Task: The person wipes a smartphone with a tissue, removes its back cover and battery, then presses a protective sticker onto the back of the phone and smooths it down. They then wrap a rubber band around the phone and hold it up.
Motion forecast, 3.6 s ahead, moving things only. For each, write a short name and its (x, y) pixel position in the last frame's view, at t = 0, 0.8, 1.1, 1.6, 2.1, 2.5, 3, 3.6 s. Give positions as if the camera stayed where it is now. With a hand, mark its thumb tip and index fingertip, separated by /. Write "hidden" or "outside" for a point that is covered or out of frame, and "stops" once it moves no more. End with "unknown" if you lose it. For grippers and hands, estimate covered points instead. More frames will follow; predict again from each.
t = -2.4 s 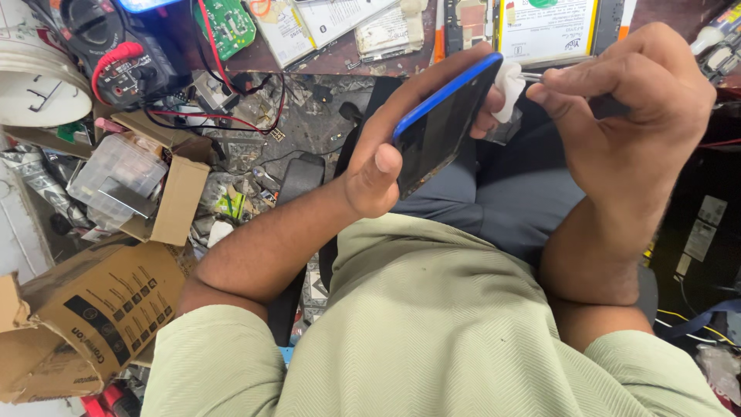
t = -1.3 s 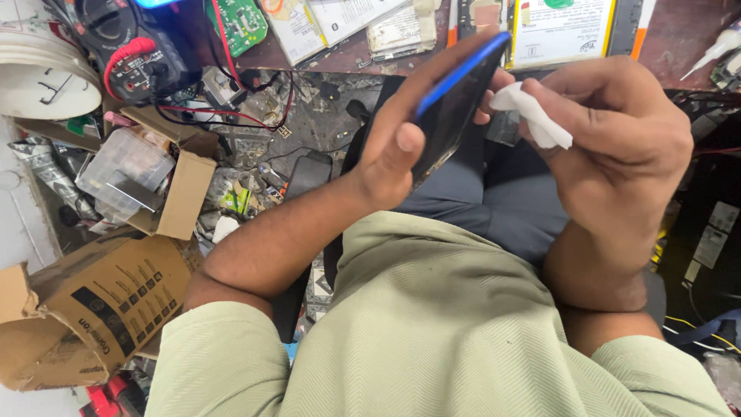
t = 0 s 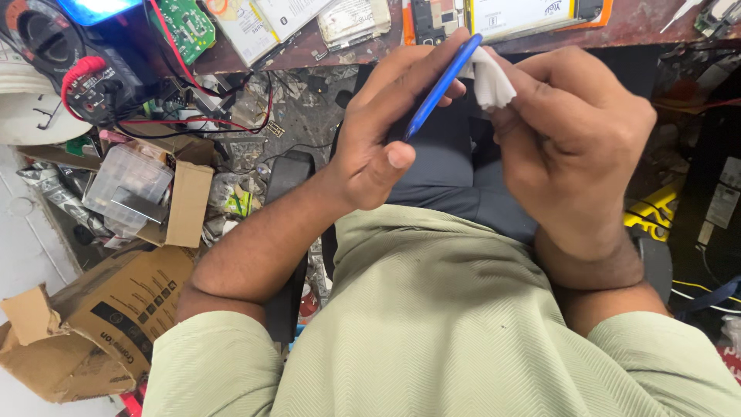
blue phone back cover: (443, 87) (408, 103) (415, 106) (442, 103) (437, 103) (445, 99) (436, 100) (421, 121)
white tissue: (490, 81) (505, 85) (509, 87) (613, 59) (484, 78) (491, 72) (551, 33) (487, 101)
left hand: (396, 155)/(452, 39) (321, 68)/(447, 73) (329, 73)/(452, 68) (464, 145)/(446, 32) (450, 117)/(440, 35) (449, 123)/(442, 40) (470, 126)/(435, 28) (360, 151)/(456, 55)
right hand: (505, 102)/(491, 72) (545, 107)/(524, 86) (530, 105)/(528, 96) (584, 100)/(582, 74) (515, 90)/(505, 67) (519, 79)/(513, 60) (562, 65)/(564, 40) (519, 110)/(511, 94)

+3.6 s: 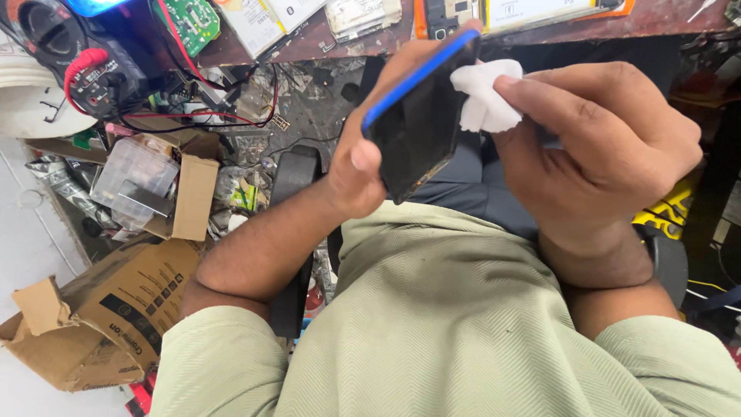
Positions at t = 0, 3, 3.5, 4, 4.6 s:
blue phone back cover: (419, 118) (416, 76) (409, 78) (417, 74) (427, 72)
left hand: (354, 151)/(457, 47) (331, 20)/(450, 11) (334, 29)/(437, 11) (345, 41)/(441, 23) (363, 71)/(450, 6)

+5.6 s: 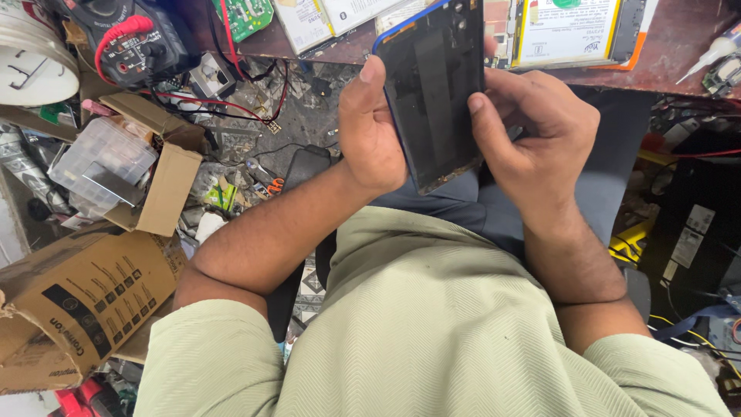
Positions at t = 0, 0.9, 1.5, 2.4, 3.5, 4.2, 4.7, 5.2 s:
blue phone back cover: (433, 93) (427, 92) (406, 80) (376, 66) (372, 74) (390, 73) (398, 75) (405, 79)
left hand: (363, 62)/(460, 49) (345, 51)/(447, 50) (331, 65)/(455, 51) (290, 78)/(440, 75) (295, 91)/(425, 72) (319, 83)/(444, 78) (327, 82)/(449, 75) (339, 82)/(454, 68)
right hand: (477, 96)/(484, 81) (476, 101)/(483, 77) (468, 102)/(471, 93) (602, 48)/(588, 51) (487, 110)/(486, 108) (553, 83)/(528, 116) (493, 126)/(501, 129) (571, 71)/(535, 117)

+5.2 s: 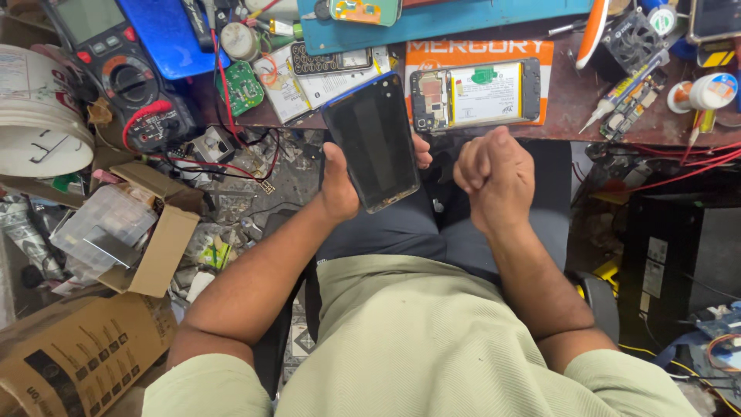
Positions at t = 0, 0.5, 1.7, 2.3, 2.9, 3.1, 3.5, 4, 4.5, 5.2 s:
blue phone back cover: (373, 141) (380, 141) (374, 134) (375, 135) (375, 135) (378, 136) (374, 137) (377, 135) (379, 133) (360, 128)
phone body with battery: (475, 96) (475, 96) (475, 96) (475, 96) (475, 96) (475, 96) (475, 96) (475, 96) (475, 96) (507, 100)
left hand: (318, 146)/(414, 132) (326, 142)/(418, 134) (319, 139)/(417, 128) (321, 140)/(418, 138) (319, 131)/(420, 135) (318, 131)/(420, 137) (318, 131)/(419, 133) (321, 132)/(423, 141) (324, 130)/(422, 137) (302, 130)/(414, 121)
right hand: (504, 131)/(484, 166) (459, 168)/(472, 169) (530, 131)/(514, 145) (516, 143)/(499, 156) (531, 141)/(509, 149) (529, 156)/(516, 159) (563, 121)/(534, 162) (512, 130)/(539, 78) (487, 130)/(492, 62) (524, 92)/(513, 72)

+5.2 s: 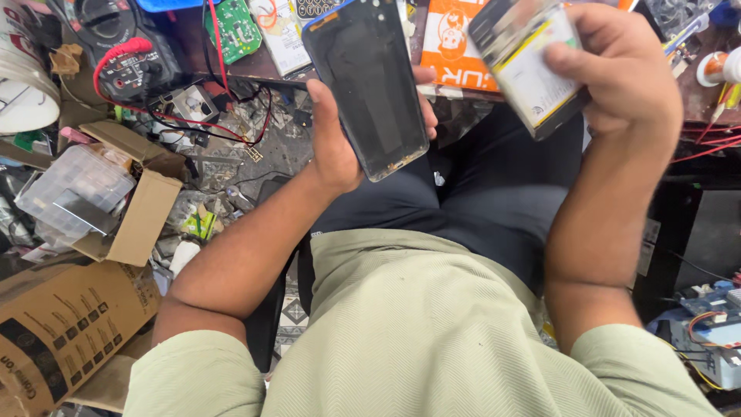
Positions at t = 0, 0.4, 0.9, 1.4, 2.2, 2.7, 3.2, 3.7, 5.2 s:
blue phone back cover: (366, 86) (358, 82) (378, 89) (392, 97) (404, 111) (407, 114) (409, 114) (418, 113) (434, 122)
phone body with battery: (533, 60) (519, 79) (527, 82) (520, 85) (496, 87) (474, 105) (457, 111) (451, 113) (430, 112)
orange and white Mercury packet: (492, 42) (501, 36) (489, 37) (483, 47) (501, 46) (501, 55) (504, 48) stops
left hand: (302, 84)/(425, 81) (300, 86)/(411, 67) (335, 96)/(421, 63) (362, 115)/(413, 60) (386, 126)/(407, 62) (401, 111)/(409, 63) (410, 118)/(406, 66) (420, 130)/(413, 76) (379, 99)/(396, 85)
right hand: (547, 53)/(534, 30) (589, 59)/(508, 49) (587, 85)/(518, 52) (591, 79)/(505, 53) (550, 74)/(499, 66) (510, 119)/(509, 74) (483, 129)/(489, 83) (463, 141)/(476, 93) (450, 155)/(444, 109)

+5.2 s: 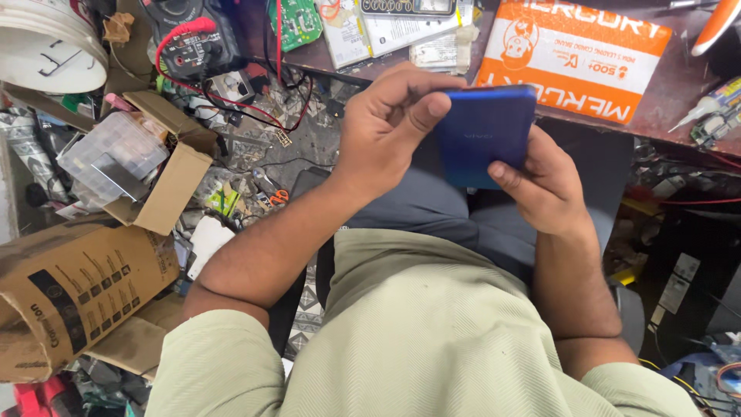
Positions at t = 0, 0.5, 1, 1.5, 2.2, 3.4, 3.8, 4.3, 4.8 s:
blue phone back cover: (484, 134) (502, 150) (483, 173) (507, 161) (504, 183) (482, 179) (465, 199) (447, 195) (422, 158)
phone body with battery: (487, 125) (504, 143) (486, 166) (509, 148) (505, 176) (483, 173) (465, 195) (448, 191) (423, 154)
left hand: (437, 107)/(453, 94) (472, 172)/(478, 124) (468, 171)/(466, 154) (442, 147)/(440, 119) (488, 174)/(482, 167) (462, 185)/(454, 154) (486, 210)/(467, 186) (465, 201)/(446, 179) (424, 159)/(412, 144)
right hand: (493, 168)/(493, 121) (512, 164)/(519, 133) (493, 180)/(492, 150) (545, 179)/(581, 156) (502, 184)/(524, 166) (491, 184)/(508, 165) (477, 210)/(491, 182) (467, 204)/(478, 179) (449, 177)/(459, 166)

